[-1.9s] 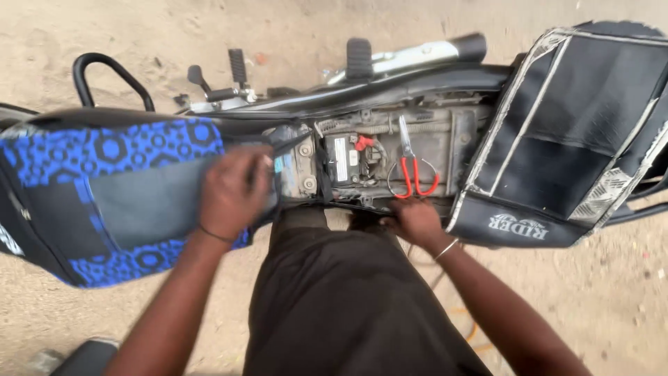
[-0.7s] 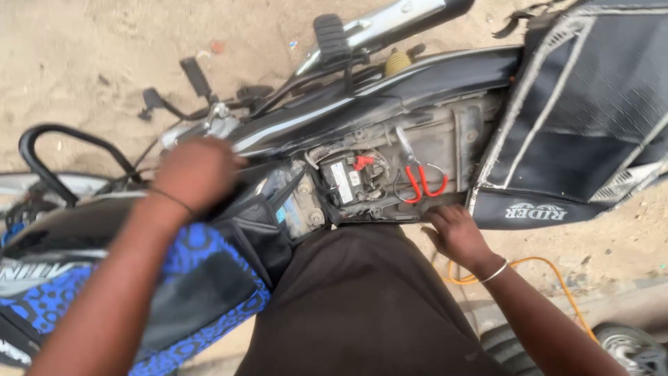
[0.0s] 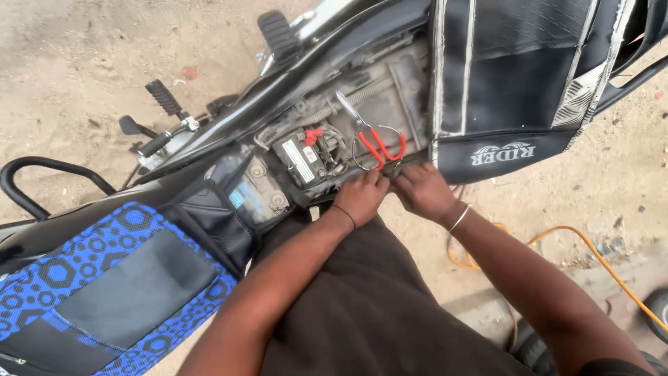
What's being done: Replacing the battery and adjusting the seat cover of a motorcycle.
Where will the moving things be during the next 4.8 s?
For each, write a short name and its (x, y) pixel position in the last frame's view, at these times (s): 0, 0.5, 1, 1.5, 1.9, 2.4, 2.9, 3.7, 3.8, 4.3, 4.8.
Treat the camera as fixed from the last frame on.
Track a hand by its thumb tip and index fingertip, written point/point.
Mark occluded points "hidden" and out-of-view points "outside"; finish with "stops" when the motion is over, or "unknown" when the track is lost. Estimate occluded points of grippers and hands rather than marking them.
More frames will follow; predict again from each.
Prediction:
left hand: (381, 188)/(379, 185) (383, 190)/(379, 181) (383, 189)/(380, 179) (377, 189)/(377, 181) (384, 190)/(385, 179) (385, 183)/(386, 178) (402, 178)/(394, 179) (277, 143)/(253, 108) (278, 138)/(260, 106) (187, 153)/(183, 175) (187, 157)/(186, 163)
right hand: (395, 188)/(397, 185) (393, 188)/(400, 184) (395, 189)/(400, 184) (394, 187)/(401, 186) (407, 191)/(401, 181) (414, 184)/(406, 180) (415, 177)/(408, 176) (301, 94)/(305, 100) (304, 94)/(308, 101) (288, 91)/(294, 87) (193, 72)/(217, 85)

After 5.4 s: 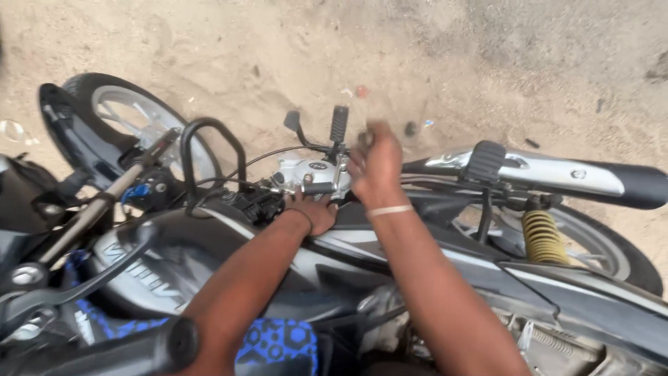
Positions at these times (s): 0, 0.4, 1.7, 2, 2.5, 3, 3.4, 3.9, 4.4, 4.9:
red-handled scissors: (527, 339) (527, 339) (527, 339) (527, 339) (575, 317) (495, 286) (423, 256) (487, 293) (436, 356) (363, 350)
blue and black tank cover with yellow-lined flap: (266, 350) (266, 350) (266, 350) (266, 350) (266, 350) (266, 350) (233, 346) outside (80, 338) (114, 314)
left hand: (335, 207)/(328, 193) (332, 206)/(325, 207) (459, 283)/(423, 243) (446, 349)/(440, 303) outside/(431, 363) outside outside outside outside/(106, 362) (158, 349)/(147, 309)
right hand: (373, 122)/(375, 142) (349, 156)/(350, 166) outside outside (584, 368)/(614, 350) (469, 332)/(491, 309) (395, 282)/(421, 274) (467, 303)/(492, 306) (396, 362)/(429, 374) (318, 371)/(343, 372)

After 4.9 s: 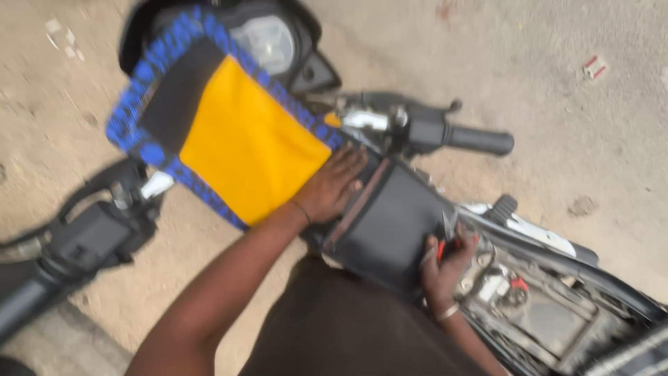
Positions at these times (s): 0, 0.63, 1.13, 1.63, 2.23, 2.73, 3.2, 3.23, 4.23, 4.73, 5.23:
red-handled scissors: (447, 240) (467, 283) (394, 252) (400, 245) (400, 237) (403, 234) (409, 239) (408, 240) (409, 237) (399, 233) (388, 220)
blue and black tank cover with yellow-lined flap: (297, 167) (292, 184) (275, 188) (273, 174) (281, 155) (289, 158) (280, 166) (280, 167) (276, 164) stops
left hand: (358, 184)/(364, 157) (390, 256)/(392, 227) (417, 323)/(427, 290) (350, 170)/(355, 150) (377, 165)/(373, 163) (367, 164)/(368, 150) (362, 221)/(354, 169) (362, 221)/(354, 169) (369, 226)/(350, 151) (369, 225)/(347, 148) (362, 217)/(321, 140)
right hand: (431, 237)/(459, 227) (447, 279)/(461, 261) (374, 257)/(385, 255) (383, 251)/(399, 248) (388, 241)/(401, 232) (396, 237)/(406, 243) (394, 236)/(409, 243) (393, 235)/(409, 242) (398, 228)/(403, 244) (394, 222)/(395, 241) (372, 220)/(394, 234)

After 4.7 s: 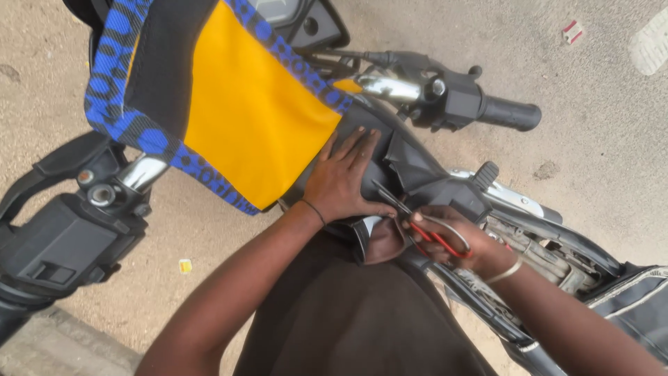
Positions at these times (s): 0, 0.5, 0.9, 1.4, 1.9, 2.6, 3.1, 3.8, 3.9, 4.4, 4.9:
red-handled scissors: (422, 223) (409, 209) (405, 203) (399, 202) (396, 209) (393, 220) (377, 214) (385, 241) (381, 230) (395, 255) (371, 248)
blue and black tank cover with yellow-lined flap: (292, 146) (296, 146) (295, 145) (295, 145) (300, 165) (293, 179) (285, 162) (280, 150) (276, 143) (285, 147) (296, 141)
left hand: (392, 215)/(372, 131) (388, 209)/(350, 123) (385, 211)/(339, 124) (384, 222)/(337, 121) (373, 231)/(335, 166) (357, 269)/(370, 239) (355, 270)/(378, 246) (374, 282)/(403, 254) (369, 283)/(398, 268) (368, 188)/(372, 183) (368, 194)/(371, 186)
right hand: (419, 214)/(417, 232) (397, 212)/(411, 221) (386, 210)/(404, 213) (377, 204)/(398, 217) (377, 215)/(395, 223) (356, 208)/(381, 231) (347, 202)/(380, 230) (379, 214)/(376, 250) (383, 206)/(370, 239) (408, 226)/(382, 257) (392, 232)/(354, 243)

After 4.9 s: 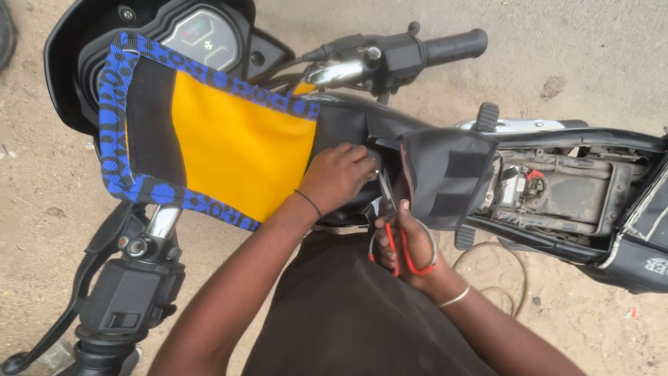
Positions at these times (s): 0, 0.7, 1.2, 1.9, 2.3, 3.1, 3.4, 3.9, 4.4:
red-handled scissors: (395, 225) (390, 227) (396, 218) (405, 223) (406, 223) (427, 194) (427, 176) (423, 151) (407, 136)
left hand: (370, 179)/(369, 170) (372, 170)/(377, 164) (366, 169)/(373, 164) (373, 175)/(371, 169) (378, 172)/(374, 158) (378, 166)/(374, 157) (376, 169)/(373, 157) (375, 163)/(370, 154) (365, 158)/(360, 154)
right hand: (407, 202)/(378, 227) (407, 199)/(376, 222) (414, 192)/(384, 216) (413, 195)/(392, 227) (416, 192)/(394, 221) (426, 162)/(417, 201) (424, 143)/(422, 184) (413, 125)/(418, 163) (395, 111)/(403, 145)

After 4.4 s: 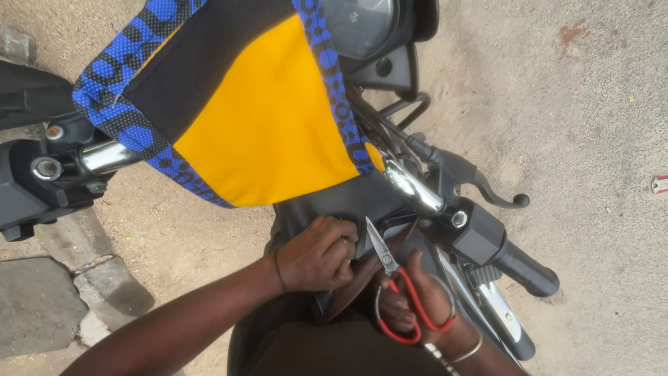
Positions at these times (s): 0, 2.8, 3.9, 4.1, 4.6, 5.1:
red-handled scissors: (400, 282) (392, 287) (305, 273) (330, 255) (360, 265) (344, 260)
blue and black tank cover with yellow-lined flap: (292, 172) (308, 203) (262, 165) (257, 156) (265, 145) (262, 140)
left hand: (344, 257)/(344, 253) (301, 322)/(299, 310) (328, 316)/(342, 312) (323, 320)/(332, 313) (299, 221)/(309, 219) (299, 223)/(311, 215)
right hand: (421, 249)/(386, 284) (402, 294)/(403, 319) (283, 286)/(303, 247) (309, 261)/(329, 244) (348, 285)/(363, 268) (344, 267)/(344, 240)

